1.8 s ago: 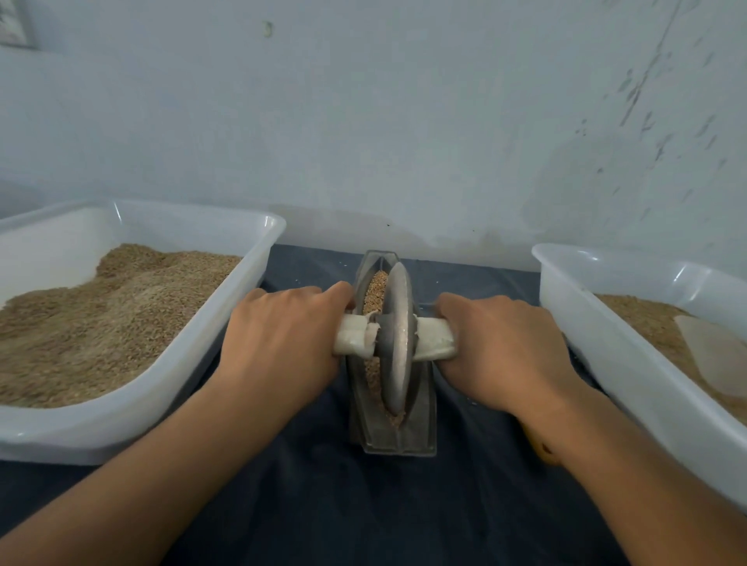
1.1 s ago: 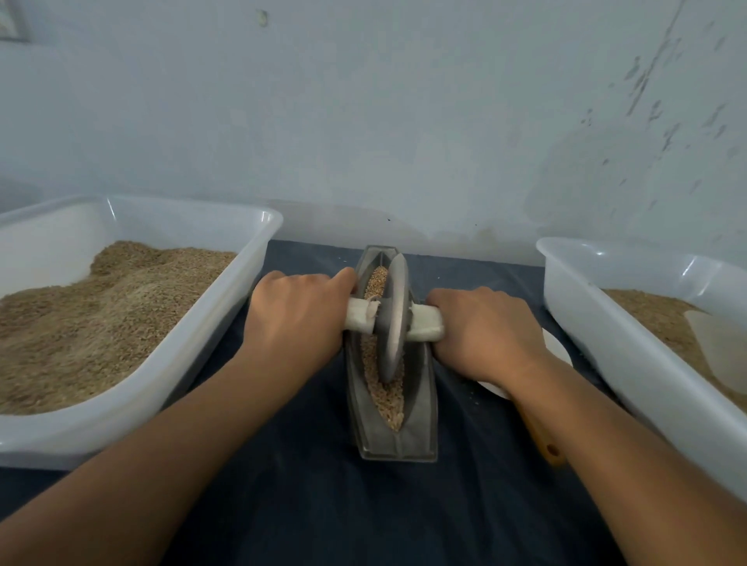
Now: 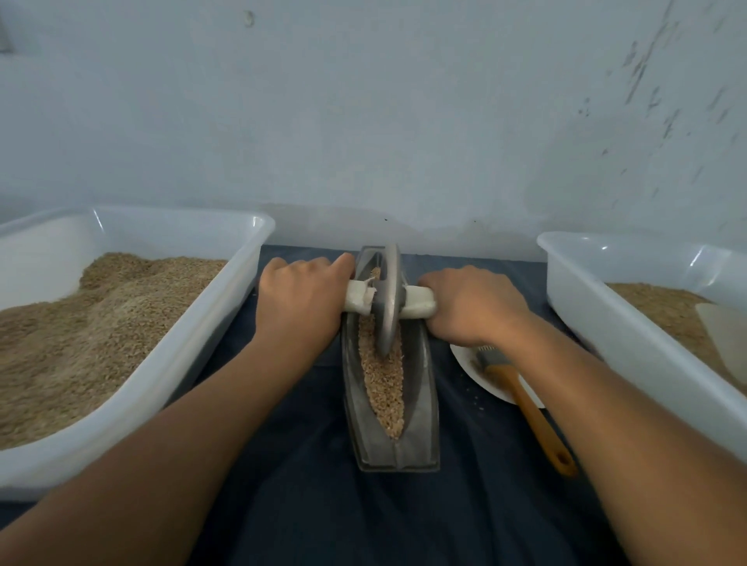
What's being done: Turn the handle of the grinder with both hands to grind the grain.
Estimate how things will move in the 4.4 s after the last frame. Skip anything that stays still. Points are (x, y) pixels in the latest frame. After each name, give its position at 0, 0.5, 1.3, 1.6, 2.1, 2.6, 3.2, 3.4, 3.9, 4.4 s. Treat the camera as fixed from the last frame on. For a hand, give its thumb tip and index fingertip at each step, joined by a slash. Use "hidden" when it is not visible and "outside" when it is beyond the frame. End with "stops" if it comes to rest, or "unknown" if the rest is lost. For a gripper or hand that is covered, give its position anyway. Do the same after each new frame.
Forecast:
metal grinding wheel with white-wrapped axle handle: (389, 299) (390, 322) (394, 333) (391, 320) (386, 300) (388, 298) (393, 326) (391, 336) (397, 331) (388, 306)
left hand: (331, 290)/(339, 274) (335, 318)/(346, 291) (334, 328)/(344, 303) (335, 314)/(343, 291) (338, 293)/(344, 276) (337, 294)/(341, 277) (334, 323)/(343, 299) (333, 336)/(339, 311) (329, 322)/(340, 296) (336, 300)/(341, 280)
right hand: (427, 317)/(427, 309) (437, 333)/(447, 324) (437, 344)/(438, 331) (435, 337)/(437, 329) (429, 325)/(427, 317) (426, 320)/(422, 314) (439, 333)/(447, 324) (438, 340)/(443, 326) (440, 341)/(442, 330) (431, 327)/(432, 322)

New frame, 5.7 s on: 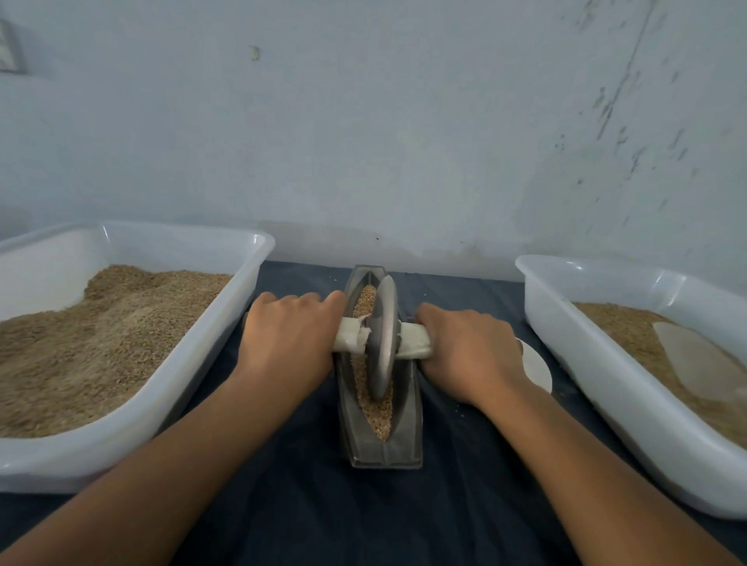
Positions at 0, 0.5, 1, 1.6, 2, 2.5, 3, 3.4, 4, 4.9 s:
metal grinding wheel with white-wrapped axle handle: (382, 337) (384, 353) (380, 332) (379, 309) (379, 318) (383, 337) (382, 351) (383, 336) (379, 309) (381, 336)
left hand: (326, 333)/(329, 318) (326, 349)/(319, 336) (322, 324)/(326, 314) (327, 302)/(330, 292) (322, 315)/(328, 302) (325, 337)/(331, 318) (319, 351)/(320, 334) (324, 326)/(330, 315) (331, 300)/(330, 291) (327, 337)/(330, 315)
right hand: (424, 345)/(429, 335) (423, 359)/(432, 341) (421, 344)/(423, 338) (415, 344)/(410, 332) (416, 334)/(415, 327) (434, 351)/(437, 338) (435, 368)/(439, 349) (428, 345)/(429, 335) (415, 340)/(410, 330) (429, 346)/(436, 337)

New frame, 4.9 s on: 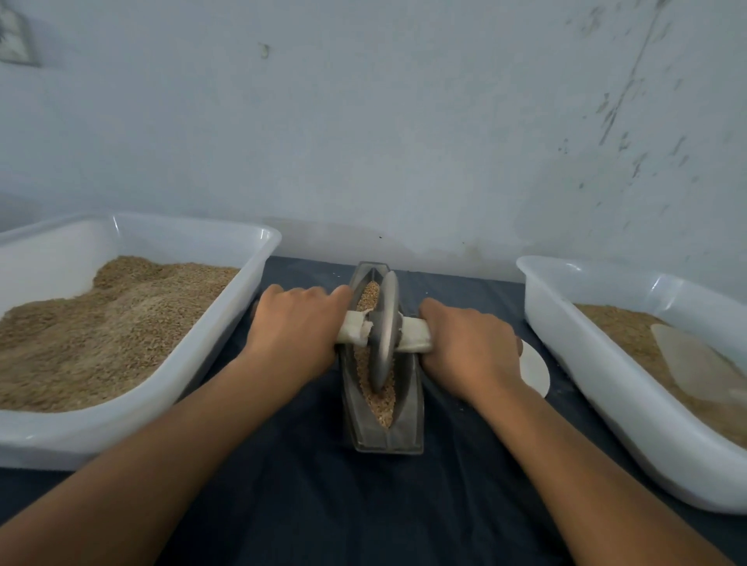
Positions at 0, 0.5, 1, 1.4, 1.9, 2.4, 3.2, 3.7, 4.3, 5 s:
metal grinding wheel with white-wrapped axle handle: (384, 330) (388, 343) (386, 323) (382, 307) (384, 313) (387, 329) (390, 333) (383, 313) (382, 317) (385, 337)
left hand: (331, 330)/(335, 308) (333, 338)/(333, 318) (333, 317)/(336, 301) (335, 296)/(336, 288) (329, 307)/(337, 293) (328, 322)/(336, 305) (329, 324)/(336, 308) (334, 306)/(339, 293) (333, 310)/(339, 295) (338, 331)/(344, 313)
right hand: (431, 341)/(438, 332) (429, 349)/(439, 338) (425, 336)/(427, 328) (419, 324)/(417, 317) (422, 325)/(425, 319) (432, 343)/(436, 331) (429, 344)/(433, 331) (421, 330)/(423, 323) (422, 330)/(424, 323) (422, 345)/(430, 333)

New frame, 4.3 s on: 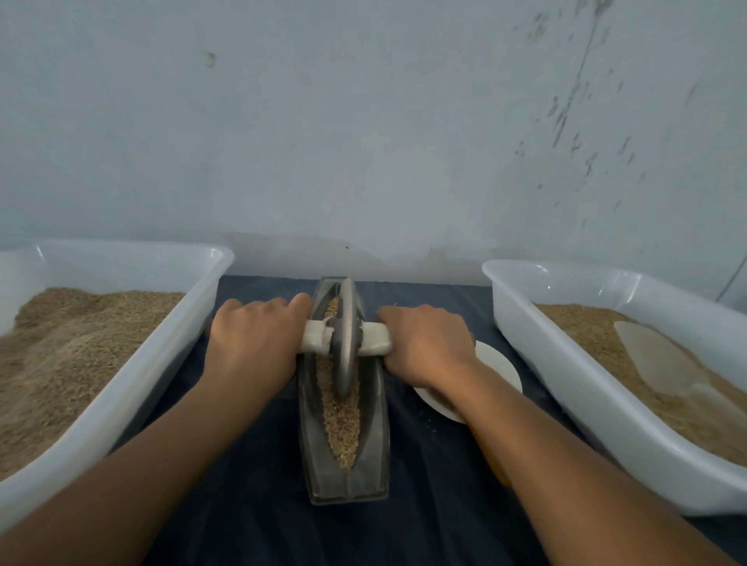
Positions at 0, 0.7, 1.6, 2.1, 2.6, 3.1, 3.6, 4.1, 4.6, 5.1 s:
metal grinding wheel with white-wrapped axle handle: (345, 337) (347, 361) (345, 333) (345, 339) (348, 362) (349, 357) (345, 335) (347, 345) (350, 369) (350, 360)
left hand: (291, 335)/(296, 318) (296, 358)/(300, 339) (293, 329)/(295, 315) (288, 337)/(292, 324) (288, 363)/(296, 335) (292, 353)/(295, 333) (296, 330)/(298, 319) (292, 345)/(295, 327) (287, 366)/(293, 345) (292, 355)/(294, 337)
right hand: (388, 347)/(390, 340) (388, 365)/(395, 352) (386, 353)/(382, 344) (388, 350)/(385, 341) (392, 367)/(400, 357) (393, 363)/(399, 353) (387, 353)/(386, 345) (389, 356)/(388, 344) (393, 374)/(401, 361) (393, 362)/(400, 355)

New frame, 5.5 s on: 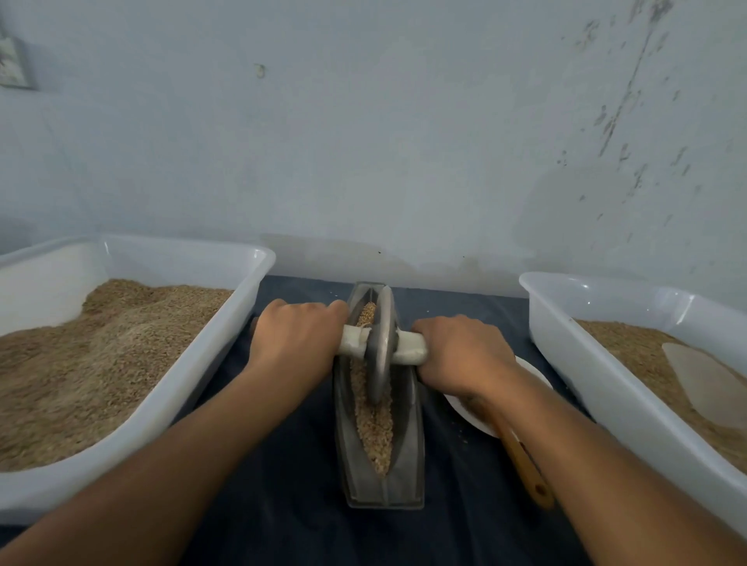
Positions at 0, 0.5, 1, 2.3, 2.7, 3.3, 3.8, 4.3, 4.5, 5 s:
metal grinding wheel with white-wrapped axle handle: (382, 344) (379, 326) (380, 341) (383, 350) (381, 335) (383, 342) (383, 359) (384, 355) (383, 346) (381, 333)
left hand: (325, 334)/(329, 323) (326, 318)/(328, 308) (322, 336)/(327, 320) (318, 343)/(327, 327) (320, 324)/(327, 316) (319, 334)/(326, 323) (313, 355)/(326, 338) (318, 346)/(325, 335) (320, 336)/(325, 328) (327, 322)/(327, 315)
right hand: (420, 361)/(421, 352) (418, 354)/(412, 344) (417, 352)/(418, 344) (423, 359)/(428, 347) (418, 356)/(418, 348) (421, 354)/(421, 345) (432, 376)/(436, 364) (428, 362)/(436, 354) (424, 356)/(429, 348) (419, 352)/(414, 347)

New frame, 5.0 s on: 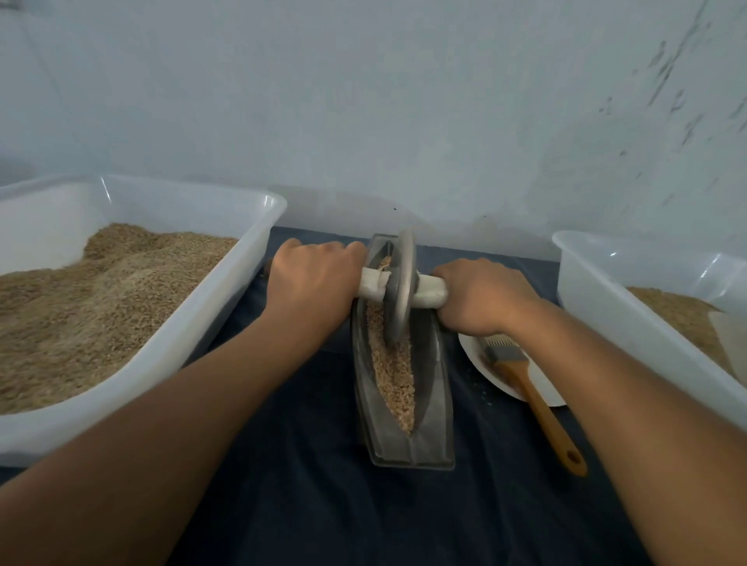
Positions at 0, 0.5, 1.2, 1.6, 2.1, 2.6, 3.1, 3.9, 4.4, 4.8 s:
metal grinding wheel with white-wrapped axle handle: (400, 288) (401, 293) (407, 317) (406, 304) (401, 286) (402, 291) (408, 310) (413, 323) (407, 310) (402, 291)
left hand: (342, 275)/(343, 266) (336, 282)/(343, 272) (331, 311)/(344, 295) (336, 294)/(344, 282) (342, 272)/(347, 262) (340, 280)/(348, 270) (326, 308)/(347, 287) (329, 327)/(350, 295) (337, 309)/(350, 288) (340, 285)/(350, 268)
right hand: (441, 310)/(436, 305) (438, 308)/(439, 301) (462, 330)/(467, 324) (445, 317)/(460, 309) (442, 313)/(440, 306) (437, 306)/(442, 301) (454, 324)/(466, 317) (463, 336)/(469, 329) (456, 322)/(465, 317) (441, 316)/(440, 307)

